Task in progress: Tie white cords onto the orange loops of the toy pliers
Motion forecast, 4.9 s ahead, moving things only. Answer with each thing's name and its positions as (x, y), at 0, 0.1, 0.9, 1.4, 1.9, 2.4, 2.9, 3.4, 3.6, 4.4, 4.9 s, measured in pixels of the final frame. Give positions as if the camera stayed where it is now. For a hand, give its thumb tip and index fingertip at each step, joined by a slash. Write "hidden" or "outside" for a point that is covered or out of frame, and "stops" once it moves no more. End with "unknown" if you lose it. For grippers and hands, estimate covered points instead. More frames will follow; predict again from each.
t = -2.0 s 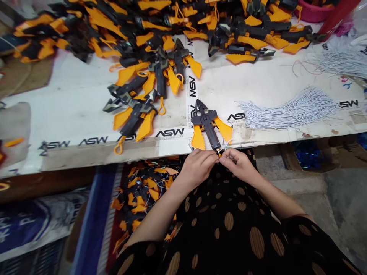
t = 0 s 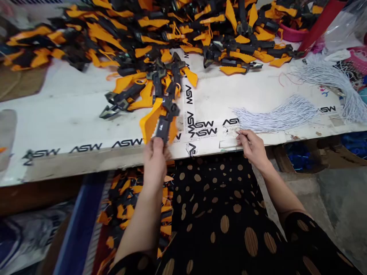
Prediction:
black and orange toy pliers: (164, 118) (184, 117) (208, 132) (208, 133) (207, 133) (205, 132) (204, 132) (205, 130) (206, 130) (204, 132) (202, 131)
white cord: (241, 133) (236, 136) (224, 155) (230, 155) (231, 154) (221, 156) (195, 159) (191, 155) (186, 159) (192, 163) (195, 165)
left hand: (158, 137)/(166, 139) (178, 136)/(189, 141) (212, 163)/(211, 160) (212, 164)/(212, 162) (209, 161)/(211, 164) (186, 167)/(190, 170) (194, 159)/(195, 156) (198, 158)/(198, 161) (178, 159)/(179, 166) (190, 168)/(191, 165) (192, 163)/(195, 169)
right hand: (241, 136)/(237, 133) (235, 140)/(231, 136) (217, 160)/(215, 161) (215, 162)/(213, 162) (209, 163)/(206, 157) (193, 170)/(187, 167) (200, 155)/(202, 157) (195, 161)/(193, 155) (197, 158)/(196, 156) (188, 165)/(192, 165) (195, 164)/(196, 167)

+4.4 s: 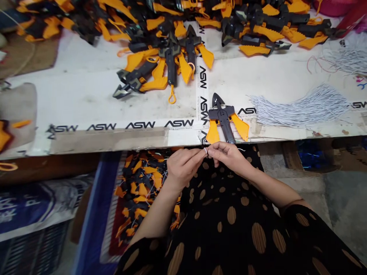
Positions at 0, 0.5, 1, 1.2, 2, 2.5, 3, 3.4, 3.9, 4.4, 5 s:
white cord: (207, 151) (210, 154) (212, 152) (212, 150) (210, 156) (210, 156) (222, 156) (242, 144) (246, 151) (232, 146) (235, 160)
left hand: (204, 156)/(206, 153) (208, 152)/(209, 157) (210, 153)/(210, 153) (211, 152)/(212, 155) (206, 155)/(206, 157) (210, 159)/(211, 155) (208, 157)/(208, 155) (242, 154)/(244, 139) (237, 144)/(239, 137) (244, 140)/(244, 135) (239, 135)/(238, 136)
right hand: (205, 153)/(206, 153) (211, 153)/(211, 156) (211, 154)/(213, 157) (214, 153)/(214, 153) (210, 158)/(210, 158) (213, 156)/(213, 159) (234, 158)/(228, 154) (247, 147)/(242, 146) (254, 156)/(250, 156) (219, 168)/(216, 166) (244, 158)/(243, 152)

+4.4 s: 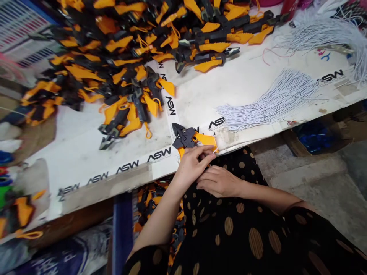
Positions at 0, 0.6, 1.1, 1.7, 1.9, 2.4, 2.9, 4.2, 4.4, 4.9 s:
black and orange toy pliers: (190, 141) (190, 140) (189, 138) (188, 140) (187, 140) (185, 144) stops
white cord: (206, 163) (211, 177) (214, 176) (215, 163) (215, 157) (220, 151) (214, 161) (207, 168) (208, 171) (208, 164)
left hand: (214, 154)/(215, 148) (209, 150)/(210, 151) (212, 148)/(210, 150) (215, 146)/(215, 145) (211, 143)/(215, 133) (209, 151)/(213, 139) (208, 168)/(208, 169) (207, 173)/(204, 176) (207, 178)/(206, 178) (203, 171)/(206, 173)
right hand: (199, 189)/(196, 188) (219, 173)/(214, 167) (224, 146)/(219, 142) (219, 148)/(217, 146) (225, 142)/(224, 143) (245, 135)/(248, 132) (211, 169)/(210, 169) (206, 173)/(209, 175) (204, 181)/(210, 179) (209, 171)/(210, 173)

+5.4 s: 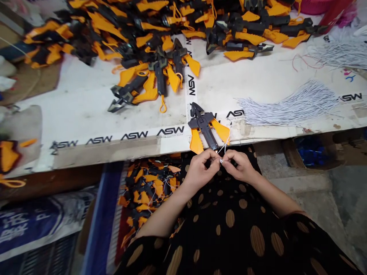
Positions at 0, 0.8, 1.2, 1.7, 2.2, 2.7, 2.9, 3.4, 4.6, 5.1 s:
black and orange toy pliers: (205, 128) (204, 126) (205, 126) (207, 126) (183, 140) hidden hidden hidden hidden hidden
black and orange toy pliers: (160, 76) (160, 76) (160, 76) (160, 76) (160, 76) (160, 76) (160, 76) (166, 80) (216, 125) (215, 126)
white cord: (222, 153) (219, 151) (223, 147) (219, 150) (197, 162) hidden hidden hidden hidden hidden
white cord: hidden hidden hidden hidden hidden hidden hidden (262, 117) (238, 144) (241, 142)
left hand: (218, 159)/(219, 162) (212, 156)/(212, 158) (217, 156)/(218, 156) (212, 143)/(211, 135) (185, 153)/(173, 141) (149, 169)/(140, 166) (166, 111)/(157, 102) (164, 99)/(162, 98) (220, 158)/(220, 156) (217, 159)/(216, 154)
right hand: (222, 163)/(223, 165) (216, 157)/(219, 160) (218, 155)/(221, 158) (242, 144)/(239, 144) (257, 115)/(255, 118) (261, 116)/(259, 113) (260, 117)/(259, 115) (260, 118)/(259, 115) (226, 156)/(225, 157) (224, 155)/(223, 157)

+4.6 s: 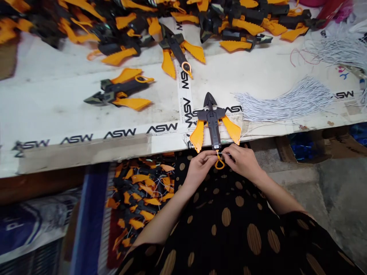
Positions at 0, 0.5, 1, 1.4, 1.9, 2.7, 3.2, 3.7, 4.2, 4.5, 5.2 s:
black and orange toy pliers: (213, 122) (212, 123) (213, 122) (212, 122) (213, 121) (209, 120) (209, 120) (209, 118) (207, 117) (209, 117) (194, 124)
white cord: (236, 141) (239, 139) (238, 138) (238, 137) (237, 138) (199, 164) (192, 152) (196, 146) (195, 144) (197, 146) (193, 149)
left hand: (218, 157)/(217, 154) (215, 158)/(213, 153) (215, 158)/(214, 153) (215, 158)/(213, 153) (215, 156)/(214, 154) (189, 164)/(191, 168) (190, 152)/(193, 152) (197, 148)/(197, 143) (198, 148)/(198, 143) (198, 148)/(197, 144) (189, 152)/(193, 155)
right hand: (224, 154)/(223, 155) (221, 154)/(221, 155) (218, 154)/(218, 157) (218, 153)/(216, 155) (219, 154)/(215, 153) (205, 163)/(200, 154) (203, 148)/(204, 148) (202, 144)/(205, 145) (199, 145)/(203, 145) (201, 144)/(205, 145) (199, 150)/(192, 141)

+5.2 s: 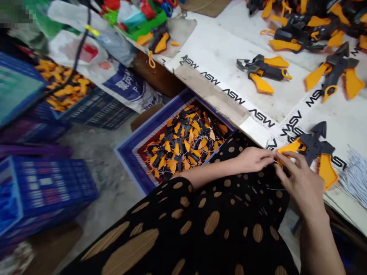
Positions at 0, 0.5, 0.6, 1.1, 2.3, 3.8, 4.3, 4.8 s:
black and orange toy pliers: (311, 150) (321, 155) (325, 158) (326, 158) (323, 157) (320, 157) (313, 154) (316, 154)
white cord: (275, 159) (259, 161) (259, 164) (276, 168) (279, 174) (276, 177) (300, 189) (304, 189)
left hand: (270, 158)/(271, 163) (250, 155)/(241, 161) (258, 162)/(252, 167) (265, 166)/(276, 172) (275, 170)/(272, 173) (267, 167)/(267, 170) (301, 187)/(312, 180) (314, 184)/(316, 175)
right hand: (278, 164)/(278, 152) (271, 167)/(268, 157) (264, 169)/(259, 163) (280, 171)/(272, 170) (277, 175)/(275, 177) (285, 186)/(282, 185) (309, 195)/(302, 188) (291, 198)/(286, 191)

